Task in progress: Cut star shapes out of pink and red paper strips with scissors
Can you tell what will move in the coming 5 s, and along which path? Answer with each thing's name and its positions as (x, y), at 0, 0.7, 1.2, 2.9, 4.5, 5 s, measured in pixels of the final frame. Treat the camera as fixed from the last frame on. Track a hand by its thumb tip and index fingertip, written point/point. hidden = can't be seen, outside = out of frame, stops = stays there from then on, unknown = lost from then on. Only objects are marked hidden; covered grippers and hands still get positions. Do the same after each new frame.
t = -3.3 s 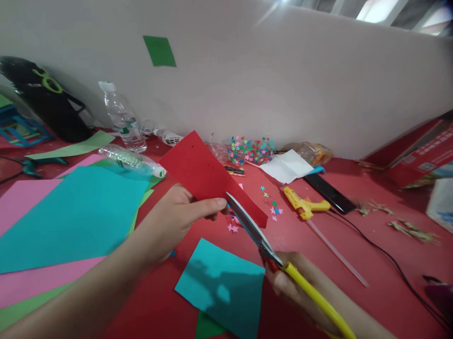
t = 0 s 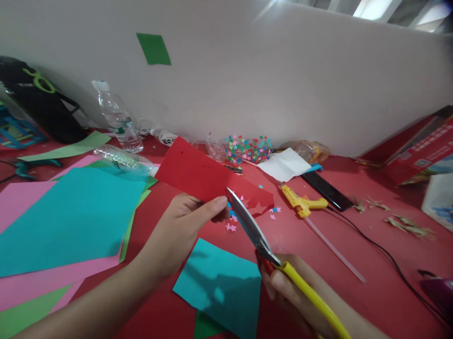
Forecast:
yellow-handled scissors: (266, 252) (266, 252) (269, 248) (275, 231) (275, 236) (272, 238)
red paper strip: (207, 179) (209, 181) (219, 170) (229, 154) (235, 160) (232, 167)
left hand: (226, 197)/(229, 215) (228, 200)/(229, 220) (220, 192)/(217, 209) (207, 167)/(227, 147) (208, 176)/(226, 156) (206, 181)/(226, 162)
right hand: (271, 268)/(279, 292) (270, 267)/(284, 286) (271, 261)/(276, 283) (274, 252)/(286, 262) (280, 259)/(289, 272) (269, 266)/(289, 272)

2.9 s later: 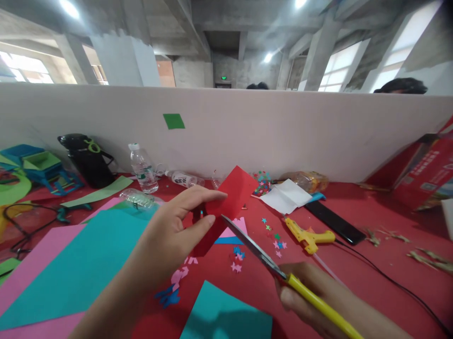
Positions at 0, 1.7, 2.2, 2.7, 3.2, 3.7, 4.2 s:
yellow-handled scissors: (275, 270) (275, 275) (272, 277) (274, 282) (274, 279) (274, 276) (274, 274)
red paper strip: (228, 202) (232, 207) (230, 212) (232, 215) (234, 215) (233, 215) (233, 209)
left hand: (212, 213)/(226, 197) (213, 221)/(226, 204) (211, 224)/(225, 209) (212, 228)/(225, 213) (211, 230)/(225, 215) (213, 231)/(227, 214) (215, 222)/(226, 202)
right hand: (272, 292)/(290, 306) (278, 299)/(293, 317) (267, 306)/(292, 318) (272, 305)/(286, 318) unknown

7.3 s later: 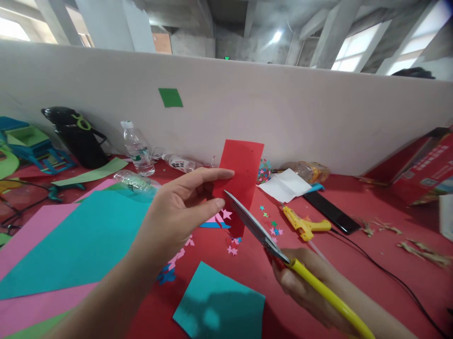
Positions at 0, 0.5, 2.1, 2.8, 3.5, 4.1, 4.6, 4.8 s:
yellow-handled scissors: (275, 250) (268, 258) hidden (292, 227) (276, 246) (276, 251) stops
red paper strip: (237, 182) (235, 196) (239, 288) stops
small red paper star: hidden hidden hidden (269, 245) (233, 191) (230, 193) stops
left hand: (226, 199)/(230, 174) (210, 209)/(229, 192) (240, 267)/(255, 231) (272, 252)/(262, 261) (227, 194)/(227, 199) (230, 196)/(228, 207) stops
right hand: (267, 273)/(290, 288) (261, 282)/(285, 293) unknown

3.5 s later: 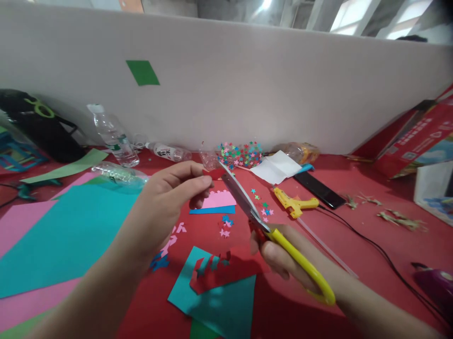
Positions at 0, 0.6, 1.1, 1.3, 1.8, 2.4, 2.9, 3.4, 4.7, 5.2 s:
yellow-handled scissors: (263, 226) (261, 231) (260, 231) (260, 231) (260, 232) (260, 230) (259, 229) (259, 230) (258, 233) (254, 232)
left hand: (209, 179)/(208, 184) (212, 180)/(210, 192) (212, 179)/(210, 193) (212, 179)/(209, 192) (209, 182)/(204, 198) (209, 182)/(207, 195) (210, 182)/(207, 195) (210, 180)/(207, 188) (212, 181)/(211, 188) (212, 181)/(206, 193)
right hand: (252, 247)/(260, 256) (255, 247)/(273, 261) (253, 249)/(273, 263) (253, 247)/(275, 261) (252, 249)/(273, 260) (249, 248)/(272, 258) (249, 247)/(274, 257) (254, 246)/(274, 259) (255, 251)/(274, 270) (239, 244)/(260, 264)

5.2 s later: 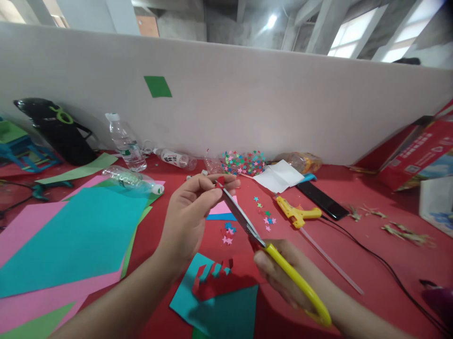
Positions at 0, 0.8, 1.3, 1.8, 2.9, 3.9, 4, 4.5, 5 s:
yellow-handled scissors: (259, 239) (272, 217) (272, 220) (259, 226) (281, 217) (266, 235) (265, 235) (265, 235) (265, 241)
red paper strip: (229, 279) (229, 279) (237, 278) (234, 270) (254, 207) (215, 168) (215, 169) (213, 172) (208, 175)
small red paper star: (220, 186) (224, 231) hidden hidden hidden hidden hidden hidden hidden
left hand: (221, 188)/(216, 199) (209, 234)/(207, 234) (237, 274)/(237, 262) (240, 259)/(242, 255) (254, 213)/(256, 213) (227, 186)/(223, 177) (227, 187)/(223, 178) (224, 189)/(223, 181) (223, 196)/(222, 185)
right hand: (245, 250)/(265, 272) (261, 223)/(275, 247) (256, 231)/(273, 251) (253, 245)/(275, 245) (261, 228)/(273, 241) (258, 252)/(276, 267) (259, 253)/(276, 268) (262, 253)/(280, 268) (255, 259)/(275, 271)

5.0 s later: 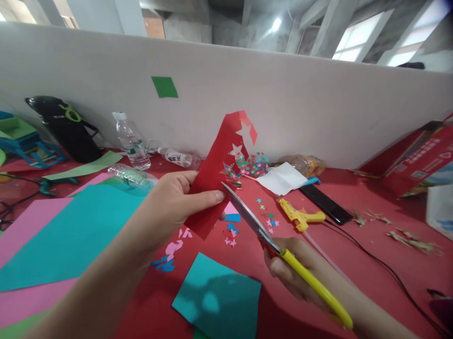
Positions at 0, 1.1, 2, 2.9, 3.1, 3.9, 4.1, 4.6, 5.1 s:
yellow-handled scissors: (270, 242) (270, 240) (269, 243) (270, 244) (270, 243) (288, 225) (277, 242) (272, 251) (271, 244)
red paper strip: (217, 174) (219, 173) (219, 176) (220, 177) (218, 175) (238, 158) (219, 169) (195, 177) (211, 174)
left hand: (229, 196)/(228, 185) (224, 184)/(227, 172) (229, 184)/(236, 173) (233, 186)/(241, 176) (229, 186)/(236, 179) (240, 216)/(252, 209) (236, 191)/(241, 209) (210, 184)/(210, 191) (216, 182)/(223, 198)
right hand: (260, 260)/(279, 273) (265, 259)/(281, 273) (265, 254)/(272, 282) (268, 258)/(281, 282) (267, 259)/(275, 279) (275, 240)/(282, 275) (266, 259)/(274, 278) (269, 273)/(279, 292) (270, 264)/(280, 284)

